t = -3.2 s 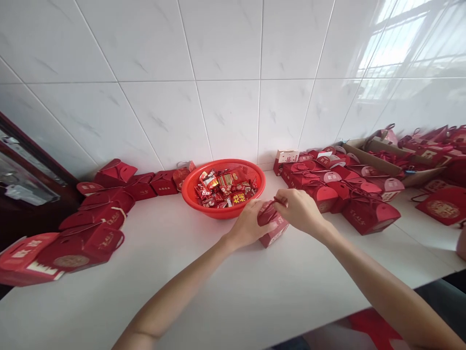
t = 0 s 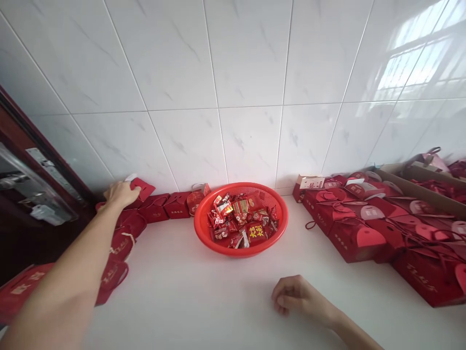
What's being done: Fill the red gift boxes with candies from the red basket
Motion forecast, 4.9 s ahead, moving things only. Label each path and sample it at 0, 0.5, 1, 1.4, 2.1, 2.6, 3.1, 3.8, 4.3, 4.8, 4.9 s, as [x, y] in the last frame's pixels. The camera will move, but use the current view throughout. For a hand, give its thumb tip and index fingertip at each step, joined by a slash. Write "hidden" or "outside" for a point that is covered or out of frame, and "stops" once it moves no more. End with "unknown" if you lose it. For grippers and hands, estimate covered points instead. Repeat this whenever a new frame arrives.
red gift box with gold emblem and cord handle: [167, 224] [211, 252] [264, 286] [256, 281] [254, 287] [253, 285] [242, 290] [241, 303] stops
right hand: [274, 301]/[274, 306] [279, 294]/[276, 296] [276, 296]/[275, 286] [269, 321]/[268, 325] [253, 324]/[267, 341] [252, 311]/[262, 323] [250, 318]/[259, 315] [266, 305]/[262, 292] [264, 308]/[264, 307] [260, 346]/[261, 306] [262, 349]/[258, 306]

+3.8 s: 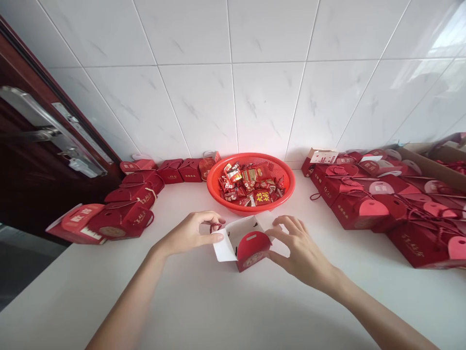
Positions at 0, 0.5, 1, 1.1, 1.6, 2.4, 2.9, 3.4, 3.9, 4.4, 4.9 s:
red and gold candy packet: [249, 177] [249, 177] [249, 177] [249, 177] [249, 177] [249, 177] [250, 175] [255, 179] [266, 169] hidden hidden
left hand: [224, 233]/[215, 234] [222, 234]/[233, 240] [246, 267]/[246, 220] [243, 269]/[245, 221] [246, 258]/[242, 226] [238, 191]/[240, 186] [253, 183]/[253, 169] [255, 180]/[253, 178] [253, 167]/[252, 172] [245, 179]/[242, 180] [250, 181]/[249, 174]
right hand: [266, 248]/[264, 239] [265, 249]/[264, 249] [259, 273]/[262, 248] [260, 274]/[260, 248] [262, 259]/[256, 238] [277, 173]/[275, 174] [271, 166]/[272, 165] [270, 165]/[271, 165] [269, 171]/[271, 166] [272, 181]/[263, 176] [264, 188]/[259, 191]

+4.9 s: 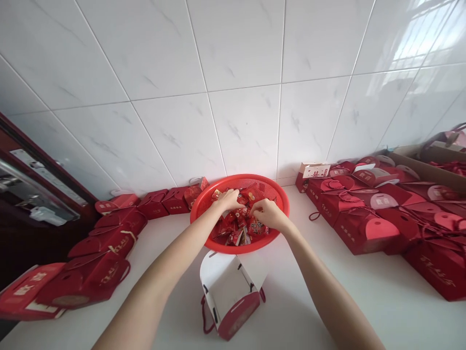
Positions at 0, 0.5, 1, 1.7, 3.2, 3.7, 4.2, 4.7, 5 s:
orange-red candy packet: hidden [244, 190] [249, 198] [261, 190] [264, 185] [263, 189] [267, 188] stops
brown and white candy packet: hidden hidden hidden hidden [241, 188] [251, 191] [256, 190] stops
left hand: [243, 207]/[241, 198] [238, 188]/[246, 184] [249, 190]/[250, 187] [232, 205]/[229, 204] [240, 186]/[240, 185] [249, 190]/[248, 186] [236, 184]/[236, 185] [217, 215]/[226, 211] [218, 226]/[230, 216]
right hand: [257, 216]/[251, 221] [252, 200]/[251, 200] [251, 197]/[255, 197] [262, 192]/[265, 188] [262, 187]/[263, 187] [258, 188]/[261, 186] [254, 191]/[260, 188] stops

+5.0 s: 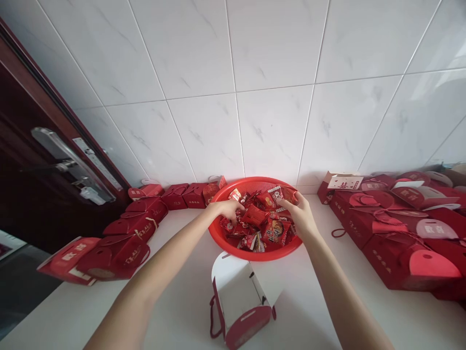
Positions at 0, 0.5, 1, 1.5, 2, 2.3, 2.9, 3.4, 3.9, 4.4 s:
brown and white candy packet: [276, 195] [276, 195] [277, 190] [278, 192] [285, 195] stops
red and white patterned candy: hidden [254, 209] [271, 195] [272, 199] stops
left hand: [233, 226]/[245, 218] [250, 212]/[249, 213] [263, 194]/[266, 190] [269, 198]/[267, 189] [258, 208]/[263, 205] [255, 234]/[264, 218] [240, 227]/[249, 221] [249, 228]/[256, 222] [244, 223]/[256, 216] [249, 216]/[247, 219]

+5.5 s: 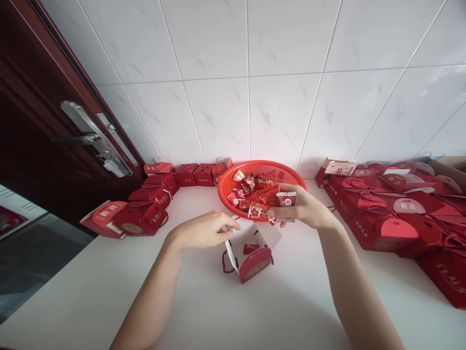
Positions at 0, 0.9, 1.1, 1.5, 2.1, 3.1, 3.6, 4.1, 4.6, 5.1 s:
red gift box with gold emblem and cord handle: [250, 253] [264, 266] [262, 266] [261, 265] [261, 261] [256, 266] [259, 265] [262, 263] stops
orange-red candy packet: hidden [258, 229] [257, 242] [256, 249] [254, 260] hidden hidden hidden hidden hidden
brown and white candy packet: [286, 200] [281, 223] [274, 232] [270, 238] [264, 248] hidden hidden hidden hidden hidden
red and white patterned candy: [257, 211] [269, 261] [269, 261] hidden hidden hidden hidden hidden hidden hidden
left hand: [233, 235]/[238, 237] [247, 239]/[258, 243] [239, 243]/[251, 245] [238, 242]/[248, 244] [242, 235]/[248, 243] [241, 233]/[251, 242] [244, 233]/[251, 241] unknown
right hand: [266, 214]/[262, 197] [268, 242]/[260, 228] [269, 248]/[260, 240] unknown

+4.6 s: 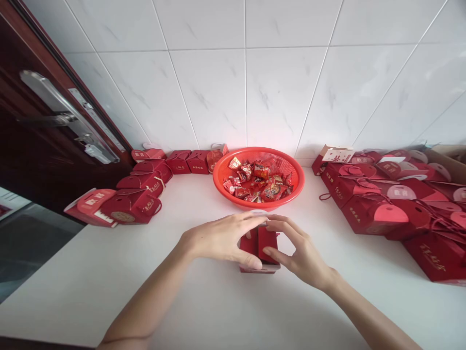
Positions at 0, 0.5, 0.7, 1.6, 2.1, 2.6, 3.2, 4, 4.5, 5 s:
red gift box with gold emblem and cord handle: [259, 248] [260, 246] [262, 243] [263, 242] [265, 242] [271, 239] [274, 240] [270, 242] [281, 242] [282, 233]
left hand: [263, 267]/[273, 222] [254, 266]/[251, 232] [260, 258]/[257, 234] [264, 235]/[247, 228] [266, 234]/[253, 228] [270, 231]/[260, 229] [266, 229]/[269, 233] [254, 215]/[261, 202] [282, 229]/[288, 202] [281, 231]/[281, 200]
right hand: [266, 248]/[264, 226] [269, 240]/[271, 234] [271, 239]/[272, 230] [278, 234]/[273, 229] [284, 225]/[282, 221] [298, 225]/[290, 211] [281, 230]/[274, 227] [285, 210]/[283, 208] [280, 217]/[273, 198] [286, 213]/[274, 204]

